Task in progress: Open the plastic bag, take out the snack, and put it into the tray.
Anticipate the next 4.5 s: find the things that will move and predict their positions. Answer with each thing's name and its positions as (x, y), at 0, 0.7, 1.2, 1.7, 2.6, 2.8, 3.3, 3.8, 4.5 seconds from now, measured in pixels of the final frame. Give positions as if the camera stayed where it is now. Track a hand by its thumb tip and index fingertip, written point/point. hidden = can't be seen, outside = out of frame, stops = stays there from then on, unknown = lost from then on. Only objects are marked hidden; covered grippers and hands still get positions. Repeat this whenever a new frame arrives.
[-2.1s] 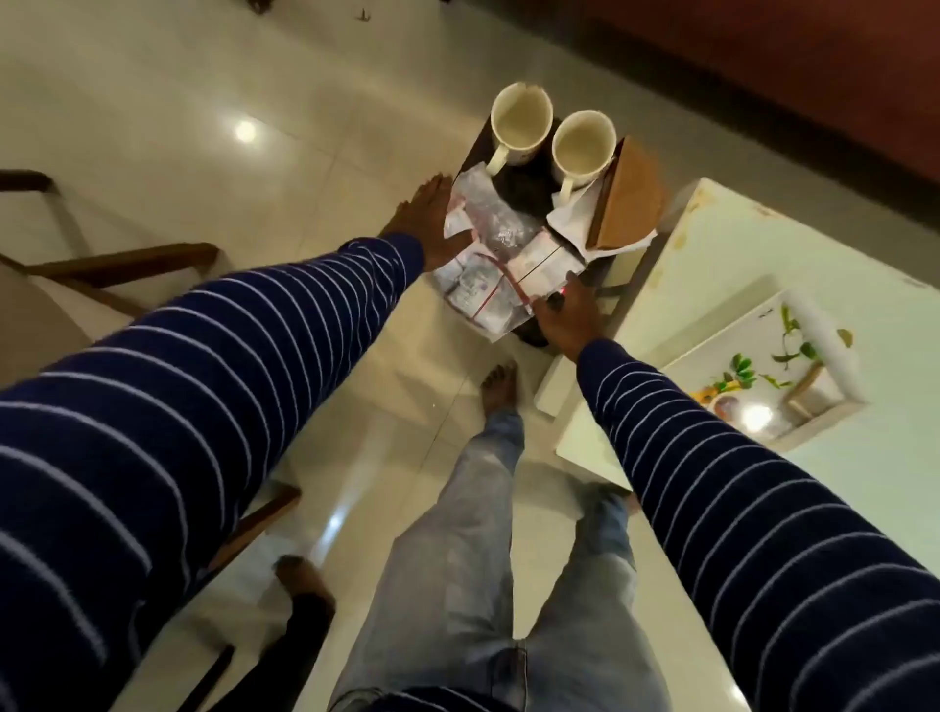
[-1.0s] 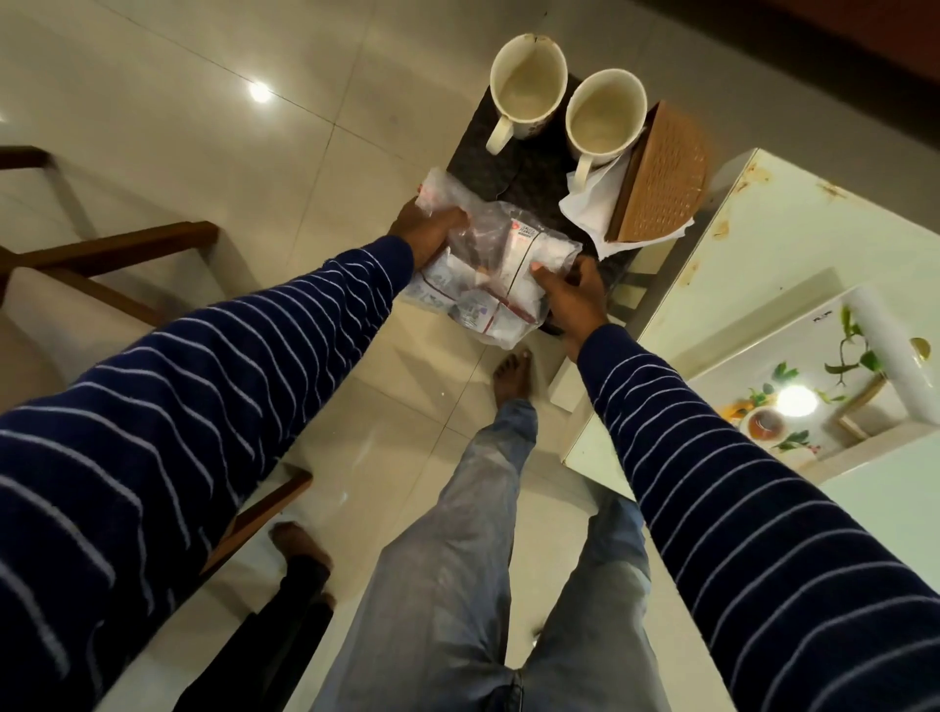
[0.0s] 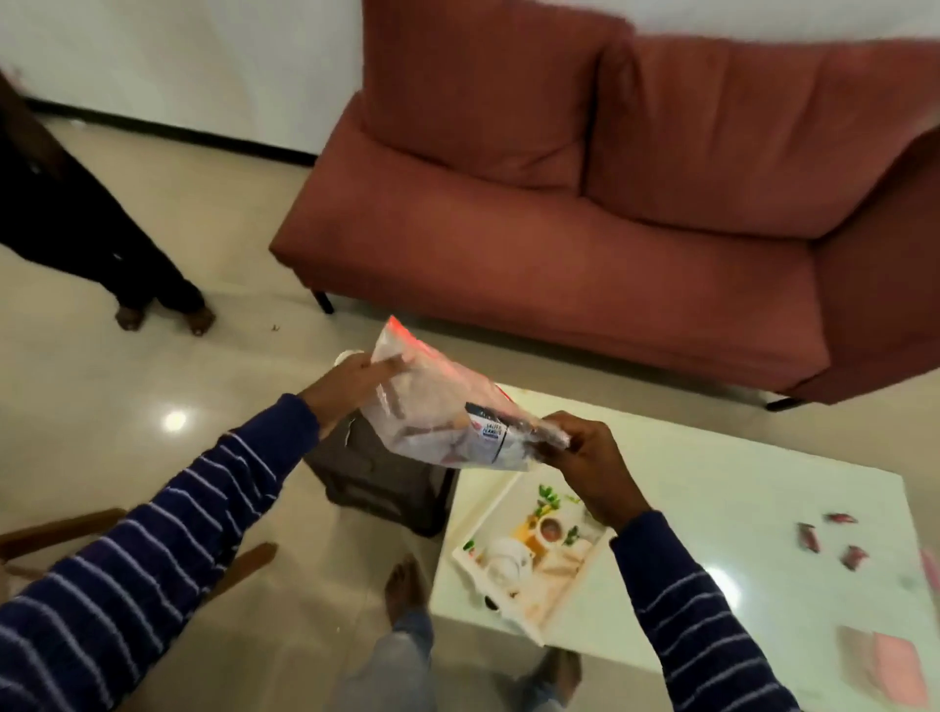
clear zip bag with red seal: (448, 408) (922, 551) (917, 585) outside outside outside outside outside outside
salted peanuts packet: (492, 436) outside hidden hidden outside outside outside outside outside
left hand: (415, 354)/(424, 383) (896, 440)/(890, 408) outside outside unknown
right hand: (540, 454)/(534, 445) outside outside outside unknown

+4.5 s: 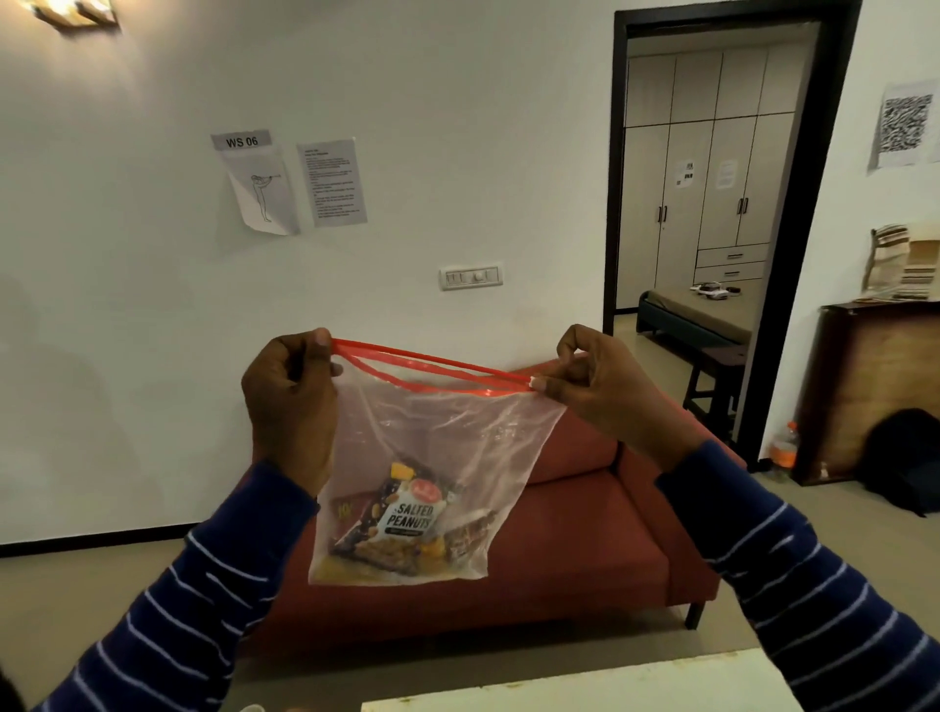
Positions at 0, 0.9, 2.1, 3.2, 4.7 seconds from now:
clear zip bag with red seal: (423, 467) (497, 511) (471, 611) outside outside
salted peanuts packet: (408, 514) (495, 569) (463, 661) outside outside
left hand: (315, 325)/(329, 339) (409, 422)/(383, 415) (431, 543)/(445, 502) outside outside
right hand: (535, 384)/(563, 370) (465, 408)/(466, 396) (451, 581)/(447, 578) outside outside

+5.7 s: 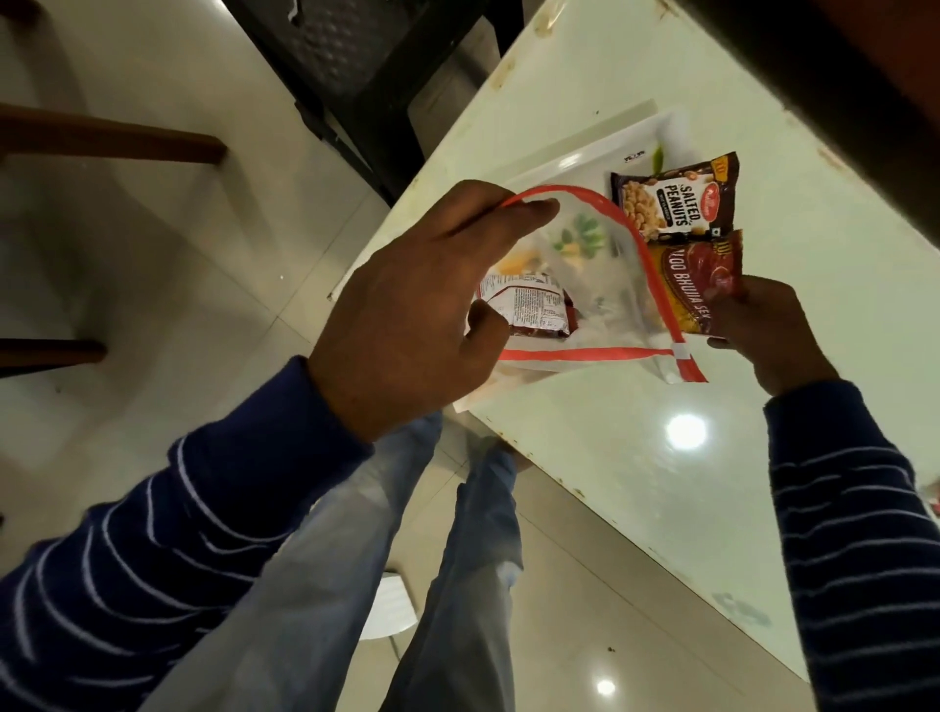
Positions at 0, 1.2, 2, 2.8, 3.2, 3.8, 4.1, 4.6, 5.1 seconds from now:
clear zip bag with red seal: (573, 294) (538, 320) hidden hidden (434, 466) (447, 439) (478, 451) (505, 325) (861, 507)
red and yellow aloo bhujia packet: (524, 304) hidden hidden hidden (639, 289) (628, 258) (636, 251) (615, 253) (615, 253)
left hand: (497, 297)/(533, 200) (578, 427)/(624, 321) unknown

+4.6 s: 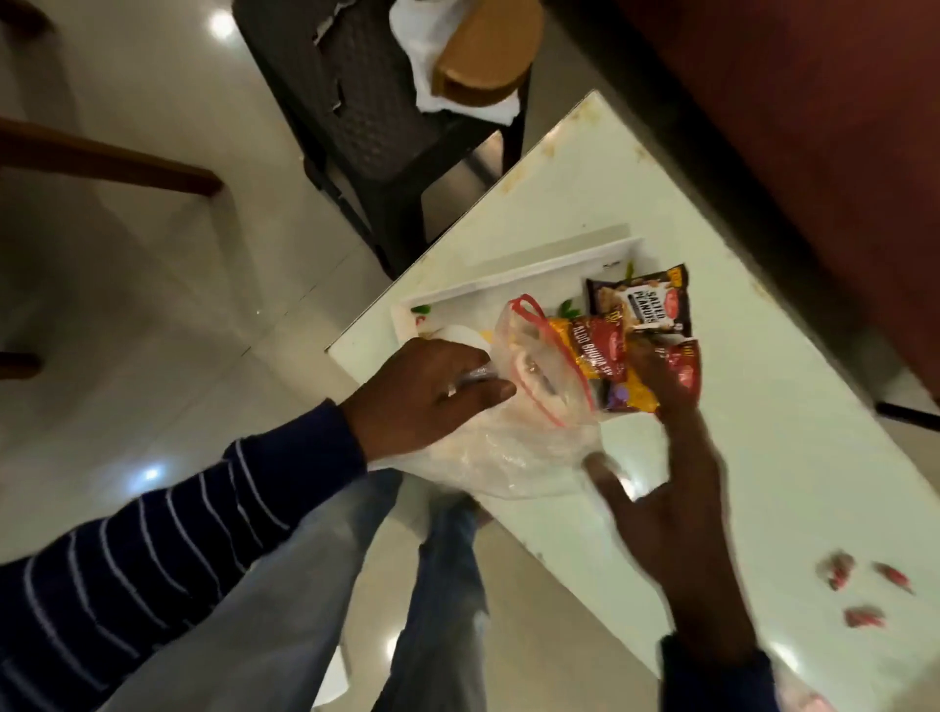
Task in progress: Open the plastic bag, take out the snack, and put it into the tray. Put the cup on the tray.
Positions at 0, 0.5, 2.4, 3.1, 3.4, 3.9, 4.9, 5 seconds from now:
clear zip bag with red seal: (521, 418) (790, 593) hidden hidden hidden hidden hidden hidden
left hand: (528, 381)/(488, 403) outside/(910, 430) unknown
right hand: (574, 452)/(627, 361) (845, 586)/(816, 548) unknown

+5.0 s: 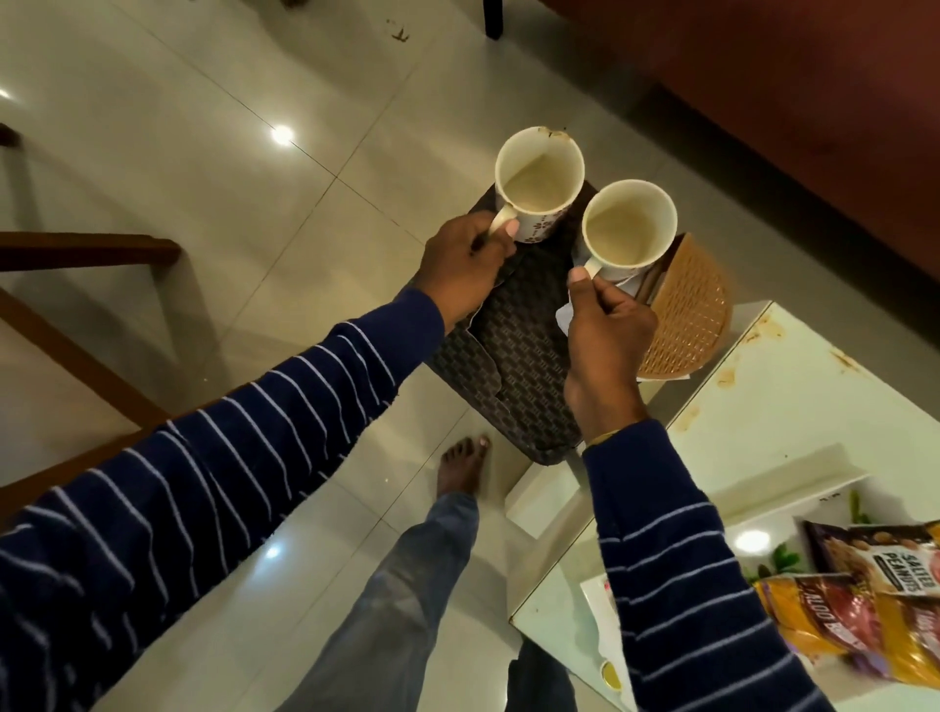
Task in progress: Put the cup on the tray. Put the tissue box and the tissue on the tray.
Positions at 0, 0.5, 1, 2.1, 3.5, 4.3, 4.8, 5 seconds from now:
white mug with red pattern: (538, 178) (617, 198) (902, 446) (747, 635) (778, 597) (794, 607) stops
white mug with red pattern: (627, 229) (746, 280) outside outside (830, 710) (829, 702) stops
left hand: (512, 222)/(513, 245) (593, 267)/(590, 278) (839, 540)/(776, 529) (725, 675)/(672, 647) (736, 621)/(689, 615) (723, 612)/(702, 579) (638, 360)/(625, 353) (633, 331)/(620, 316)
right hand: (576, 270)/(571, 271) (691, 347)/(673, 336) outside outside outside outside (710, 468)/(718, 451) (691, 394)/(689, 395)

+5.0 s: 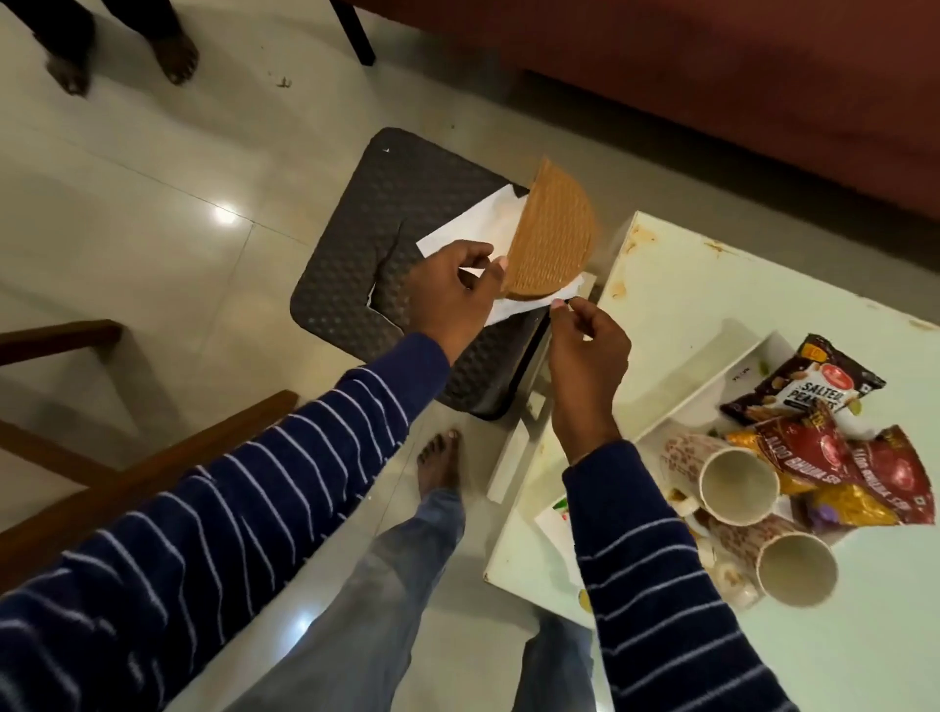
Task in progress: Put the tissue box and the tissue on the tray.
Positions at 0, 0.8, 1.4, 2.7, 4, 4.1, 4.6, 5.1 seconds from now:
brown semicircular tissue holder: (551, 232) (489, 222) (636, 497) (650, 569) hidden hidden (598, 522) (598, 522)
white paper tissues: (482, 235) (482, 235) (482, 235) (482, 235) (503, 252) (505, 249) (511, 244) (533, 360)
left hand: (495, 256)/(486, 248) (462, 235)/(435, 130) (601, 497)/(629, 434) (602, 551)/(626, 510) (452, 256)/(434, 248) (453, 249)/(445, 245) (480, 253)/(450, 223) (502, 311)/(544, 335)
right hand: (559, 298)/(559, 299) (505, 267)/(514, 278) (668, 576)/(726, 584) (664, 625)/(701, 618) (536, 255)/(562, 260) (534, 248)/(565, 256) (539, 263)/(555, 249) (573, 357)/(565, 331)

